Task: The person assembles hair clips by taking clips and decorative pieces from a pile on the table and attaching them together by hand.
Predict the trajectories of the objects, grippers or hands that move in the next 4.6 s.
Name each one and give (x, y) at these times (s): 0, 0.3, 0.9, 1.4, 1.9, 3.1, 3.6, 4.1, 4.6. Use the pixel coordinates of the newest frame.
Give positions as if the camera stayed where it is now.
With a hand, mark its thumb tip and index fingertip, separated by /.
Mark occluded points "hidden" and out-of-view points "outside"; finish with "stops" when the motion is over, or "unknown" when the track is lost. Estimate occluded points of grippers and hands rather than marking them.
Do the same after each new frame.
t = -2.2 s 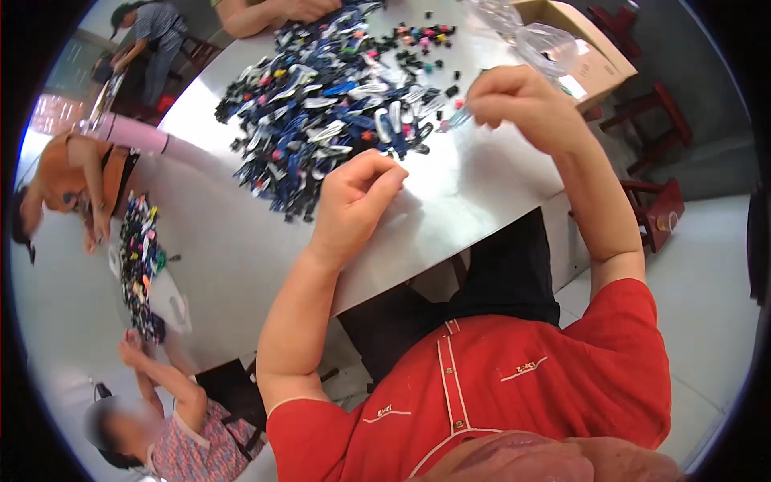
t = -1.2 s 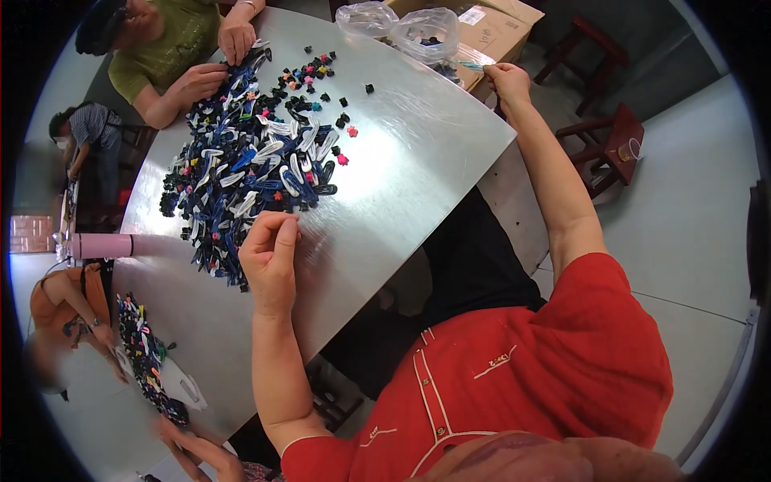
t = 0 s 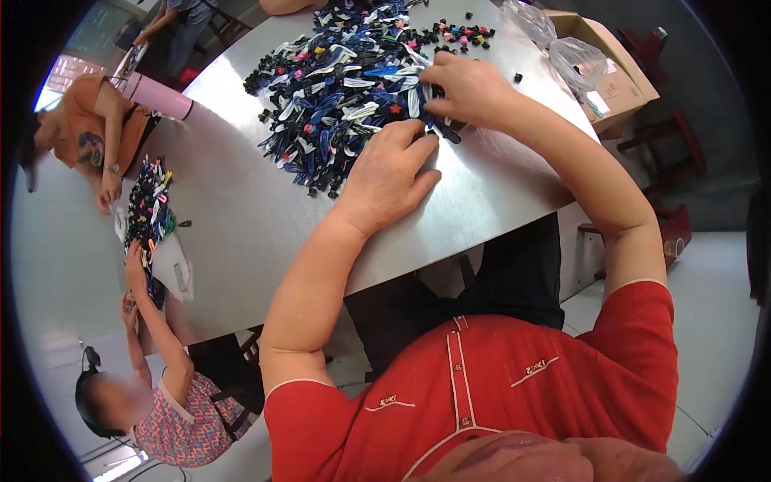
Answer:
bright blue snap hair clip: (382, 70) (382, 70) (382, 70) (380, 74) (376, 73) (403, 41) (427, 24) (432, 29) (428, 36)
pile of mixed hair clips: (343, 94) (347, 89) (346, 91) (339, 96) (339, 96) (355, 89) (361, 83) (352, 79) (370, 94)
left hand: (433, 171)/(435, 145) (396, 138)/(384, 111) (368, 127)/(350, 115) (372, 126)/(352, 116) (353, 113)/(340, 108) (377, 124)/(368, 111) (411, 129)/(398, 95) (432, 134)/(419, 106) (359, 88)/(351, 69)
right hand: (434, 101)/(429, 81) (439, 73)/(434, 66) (410, 69)/(398, 62) (394, 74)/(389, 65) (387, 70)/(386, 76) (420, 34)/(426, 44) (436, 27)/(441, 35) (439, 28)/(443, 33) (438, 35)/(443, 39)

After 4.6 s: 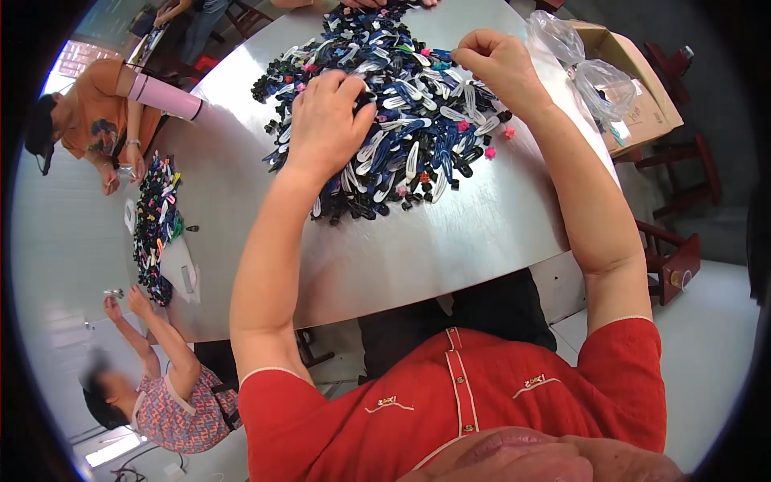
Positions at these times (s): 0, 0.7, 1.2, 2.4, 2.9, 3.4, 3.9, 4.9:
bright blue snap hair clip: (443, 54) (434, 62) (427, 69) (433, 56) (431, 59) (435, 55) (446, 46) (439, 53)
pile of mixed hair clips: (379, 114) (361, 120) (361, 120) (361, 120) (361, 120) (361, 120) (374, 115) (358, 114)
left hand: (367, 111)/(359, 88) (386, 327)/(387, 275) outside/(337, 389) outside/(422, 449) outside/(370, 447) (313, 144)/(298, 139) (370, 61)/(347, 47) (410, 199)/(403, 163)
right hand: (455, 54)/(460, 57) (432, 96)/(432, 93) (443, 69)/(449, 75) (451, 56)/(449, 66) (449, 58)/(448, 69) (454, 57)/(454, 64) stops

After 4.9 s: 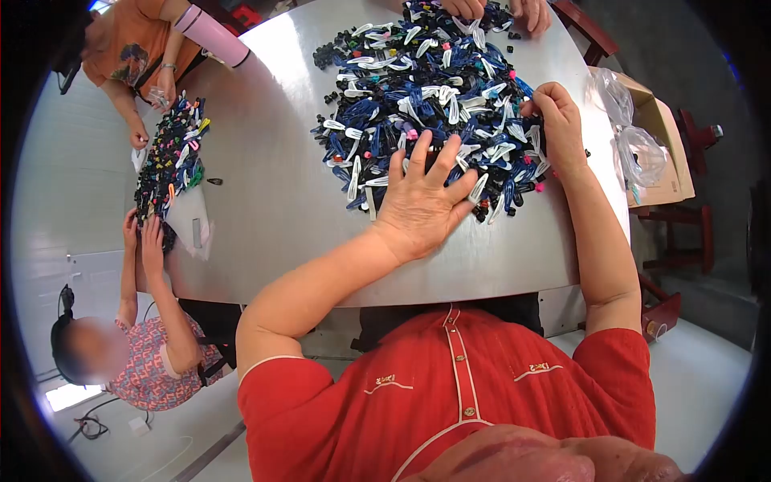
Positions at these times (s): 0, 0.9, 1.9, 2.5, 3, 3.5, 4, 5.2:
bright blue snap hair clip: (524, 88) (521, 88) (522, 88) (525, 83) (532, 84) (511, 96) (556, 73) (530, 85)
pile of mixed hair clips: (428, 114) (438, 130) (437, 120) (458, 130) (452, 132) (434, 132) (442, 122) (458, 113)
left hand: (467, 211)/(471, 179) (446, 93)/(436, 87) (449, 176)/(450, 146) (498, 114)/(492, 91) (457, 107)/(455, 91) (376, 158)/(370, 120) (453, 218)/(435, 144) (445, 102)/(447, 98)
right hand: (535, 94)/(532, 98) (531, 94)/(528, 100) (531, 94)/(528, 100) (538, 90)/(530, 92) (545, 89)/(535, 91) (526, 98)/(519, 106) (570, 83)/(562, 86) (543, 92)/(536, 96)

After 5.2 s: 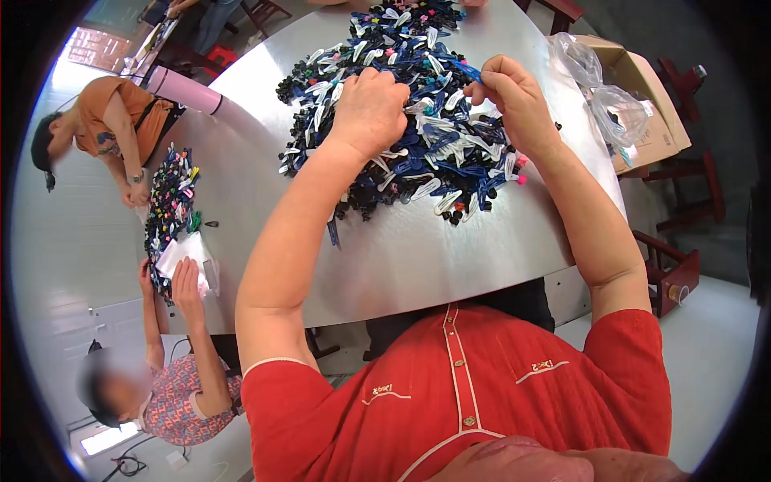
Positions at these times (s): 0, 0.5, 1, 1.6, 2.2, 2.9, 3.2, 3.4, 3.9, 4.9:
bright blue snap hair clip: (469, 71) (439, 90) (439, 91) (442, 106) (460, 76) (469, 74) (447, 89) (453, 88) (451, 88) (458, 89)
bright blue snap hair clip: hidden (414, 95) (434, 91) (441, 108) (460, 78) (469, 75) (448, 91) (453, 89) (451, 90) (459, 90)
pile of mixed hair clips: (398, 120) (388, 112) (388, 112) (388, 112) (375, 124) (363, 117) (375, 120) (379, 113) (384, 112) (381, 119)
left hand: (395, 110)/(397, 106) (407, 85)/(405, 83) (415, 84)/(410, 84) (426, 97)/(426, 89) (475, 164)/(454, 113) (432, 105)/(436, 98) (340, 124)/(311, 108) (365, 154)/(306, 128) (414, 113)/(395, 77) (451, 178)/(440, 135)
right hand: (484, 74)/(479, 81) (458, 91)/(455, 97) (462, 90)/(458, 95) (457, 98)/(461, 99) (475, 80)/(468, 82) (484, 76)/(478, 79) (463, 90)/(454, 96) (467, 88)/(456, 95) (465, 89)/(455, 96) (470, 85)/(469, 94)

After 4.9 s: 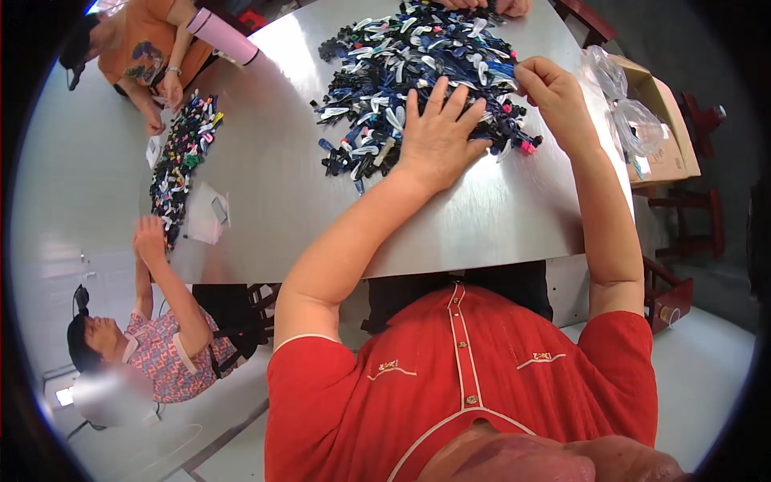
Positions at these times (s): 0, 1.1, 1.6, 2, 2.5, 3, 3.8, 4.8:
bright blue snap hair clip: (504, 70) (650, 176) (634, 162) (634, 162) (636, 167) stops
bright blue snap hair clip: (504, 71) (650, 176) (634, 162) (634, 162) (636, 167) stops
left hand: (483, 149)/(480, 108) (394, 157)/(391, 148) (394, 156)/(390, 147) (393, 155)/(390, 146) (393, 155)/(390, 145) (401, 157)/(400, 145) (450, 165)/(437, 126) (498, 115)/(494, 101)
right hand: (515, 68)/(512, 76) (654, 182)/(651, 179) (639, 166)/(640, 171) (641, 166)/(644, 169) (645, 171)/(644, 168) (671, 159)/(669, 155) (521, 139)/(528, 126) (515, 105)/(514, 102)

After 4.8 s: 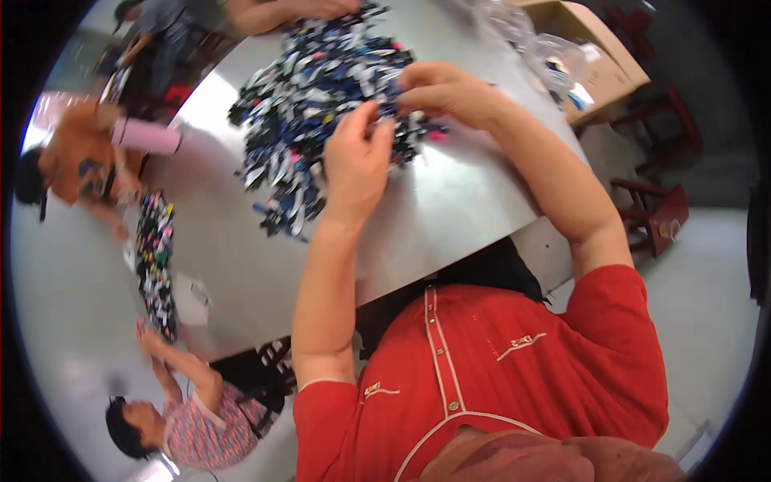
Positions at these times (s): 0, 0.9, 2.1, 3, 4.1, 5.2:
dark snap hair clip: (390, 96) (512, 4) hidden hidden hidden hidden
left hand: (386, 124)/(379, 110) (374, 134)/(375, 133) (314, 138)/(315, 121) (342, 148)/(330, 145) (341, 137)/(345, 122) (346, 141)/(345, 128)
right hand: (401, 104)/(400, 100) (518, 16)/(519, 13) (430, 129)/(430, 122) (531, 31)/(531, 26) (401, 104)/(390, 97) (450, 78)/(450, 74)

